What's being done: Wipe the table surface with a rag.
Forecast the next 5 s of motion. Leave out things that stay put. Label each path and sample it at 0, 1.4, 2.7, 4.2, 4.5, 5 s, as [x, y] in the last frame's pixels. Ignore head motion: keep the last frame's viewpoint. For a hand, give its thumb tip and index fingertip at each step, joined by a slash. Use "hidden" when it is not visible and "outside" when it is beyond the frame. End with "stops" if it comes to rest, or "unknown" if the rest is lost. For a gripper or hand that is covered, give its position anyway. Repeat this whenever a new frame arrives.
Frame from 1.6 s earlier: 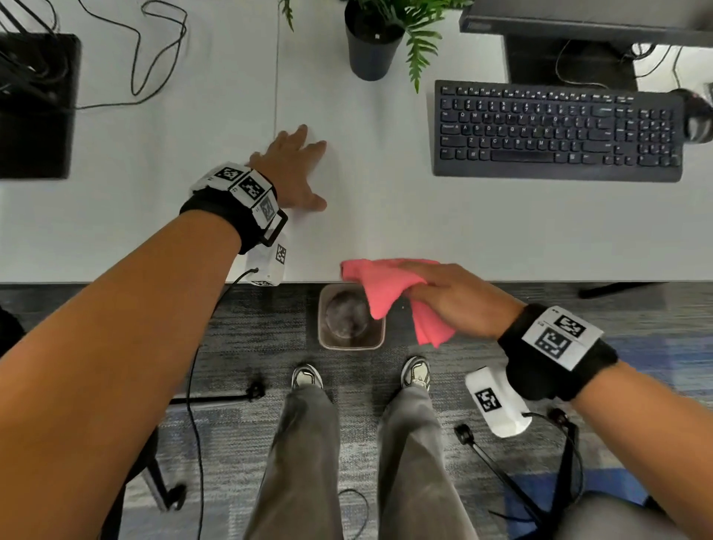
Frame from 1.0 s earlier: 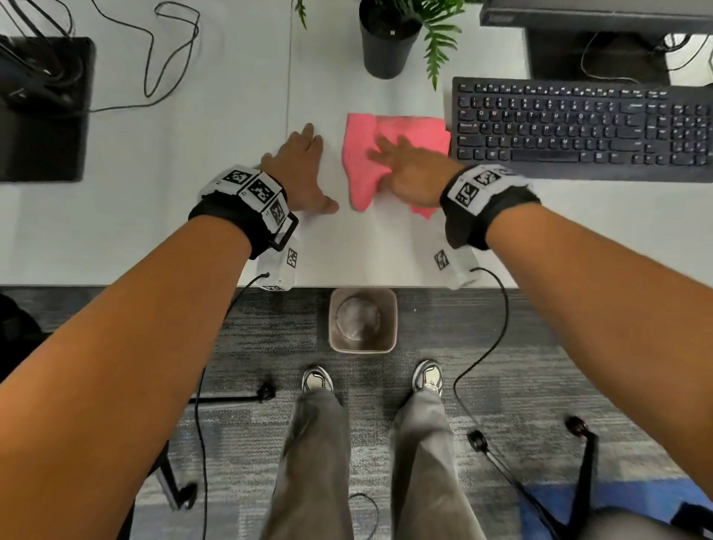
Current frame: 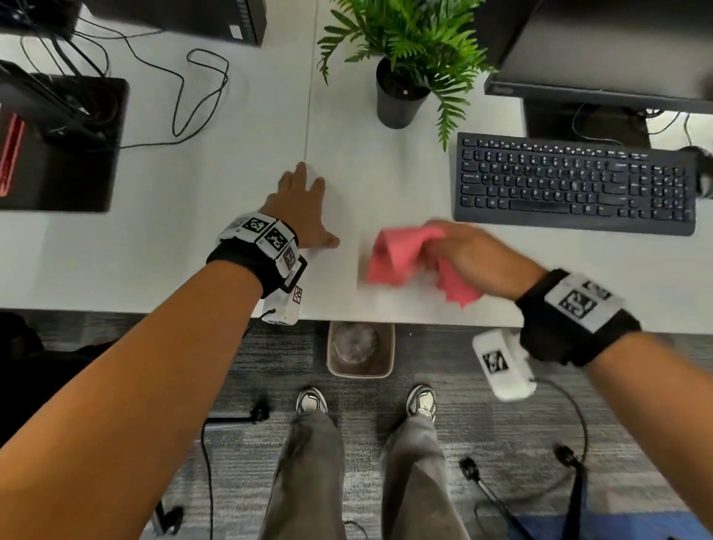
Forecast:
pink rag: [414, 258] [387, 342] [413, 292] [362, 289] [365, 306] [362, 325]
left hand: [335, 241]/[317, 175] [320, 225]/[306, 179] [350, 244]/[334, 190] [321, 229]/[313, 193] [332, 238]/[325, 235] [333, 290]/[328, 287]
right hand: [423, 247]/[418, 260] [409, 353]/[376, 327] [415, 334]/[394, 283] [352, 317]/[334, 281] [354, 340]/[339, 296] [366, 334]/[360, 302]

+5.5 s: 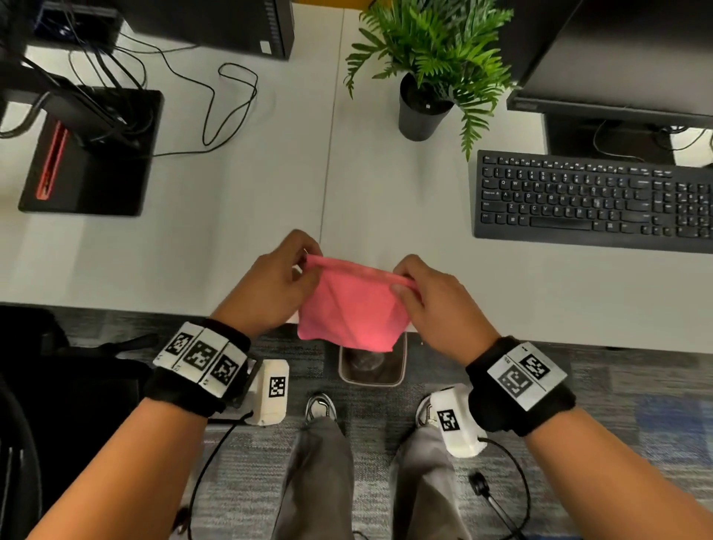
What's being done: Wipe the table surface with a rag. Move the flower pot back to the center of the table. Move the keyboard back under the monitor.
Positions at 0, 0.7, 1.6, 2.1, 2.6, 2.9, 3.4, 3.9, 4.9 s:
pink rag: [354, 304] [301, 228] [291, 223] [263, 218] stops
potted fern in black pot: [428, 89] [428, 89] [428, 89] [428, 89] [425, 88] [412, 106] [395, 144] [400, 154] [384, 147]
left hand: [320, 267]/[320, 260] [253, 180]/[256, 175] [273, 249]/[281, 193] [407, 147]/[378, 102] [423, 122]/[409, 88] [413, 137]/[401, 115] [401, 172]/[388, 154] [399, 183]/[381, 172] [579, 237]/[574, 163]
right hand: [396, 285]/[397, 286] [332, 179]/[328, 181] [290, 261]/[301, 195] [429, 140]/[459, 127] [417, 127]/[443, 104] [410, 138]/[419, 146] [386, 176]/[393, 173] [413, 181]/[416, 191] [603, 247]/[629, 164]

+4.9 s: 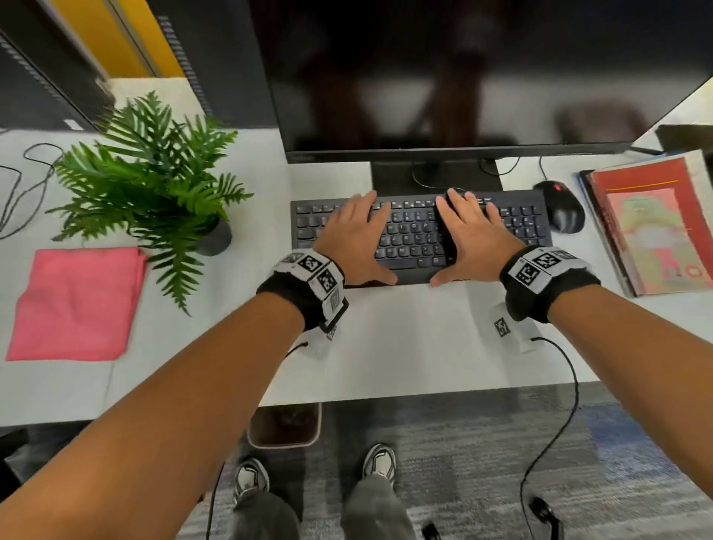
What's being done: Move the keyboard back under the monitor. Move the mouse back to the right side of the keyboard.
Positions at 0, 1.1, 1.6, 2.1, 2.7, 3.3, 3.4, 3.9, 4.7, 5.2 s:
black keyboard: [420, 237] [419, 250] [411, 263] [408, 270] [401, 272] stops
black wired mouse: [560, 206] [560, 206] [560, 206] [560, 206] [560, 206] [560, 206] [550, 201] [544, 202] [564, 241] [567, 255]
left hand: [397, 278]/[384, 203] [390, 300]/[381, 206] [384, 315]/[372, 219] [377, 319]/[370, 227] [368, 317]/[365, 226] [441, 268]/[420, 202] [491, 270]/[473, 208] [533, 315]/[526, 228] stops
right hand: [429, 284]/[441, 198] [425, 298]/[424, 206] [425, 309]/[428, 219] [424, 319]/[421, 232] [413, 321]/[413, 233] [494, 222]/[512, 188] [537, 214]/[560, 187] [544, 213]/[576, 187] [562, 253]/[589, 230] [554, 268]/[582, 240]

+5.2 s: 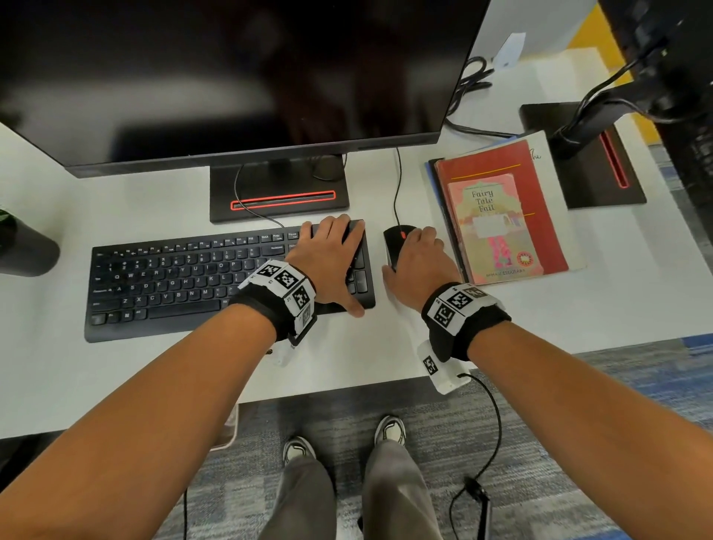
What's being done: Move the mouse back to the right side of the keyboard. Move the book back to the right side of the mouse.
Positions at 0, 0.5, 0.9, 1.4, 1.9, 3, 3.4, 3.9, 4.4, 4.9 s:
stack of books with pink and red covers: [504, 212] [504, 212] [494, 212] [483, 212] [479, 217] [540, 169] [540, 188] [539, 191] [498, 230] [484, 257]
left hand: [365, 314]/[359, 223] [383, 281]/[362, 219] [489, 187]/[459, 175] [494, 194]/[438, 180] [484, 189]/[459, 196] [543, 179]/[512, 144] [542, 189]/[511, 153] [533, 201]/[503, 168] [517, 209]/[470, 214] [486, 256]/[451, 245]
right hand: [385, 264]/[418, 234] [409, 244]/[441, 214] [498, 203]/[543, 182] [500, 202]/[556, 180] [500, 208]/[541, 190] [571, 190]/[630, 165] [569, 210]/[641, 170] [558, 214]/[628, 184] [535, 228]/[572, 188] [508, 247]/[521, 229]

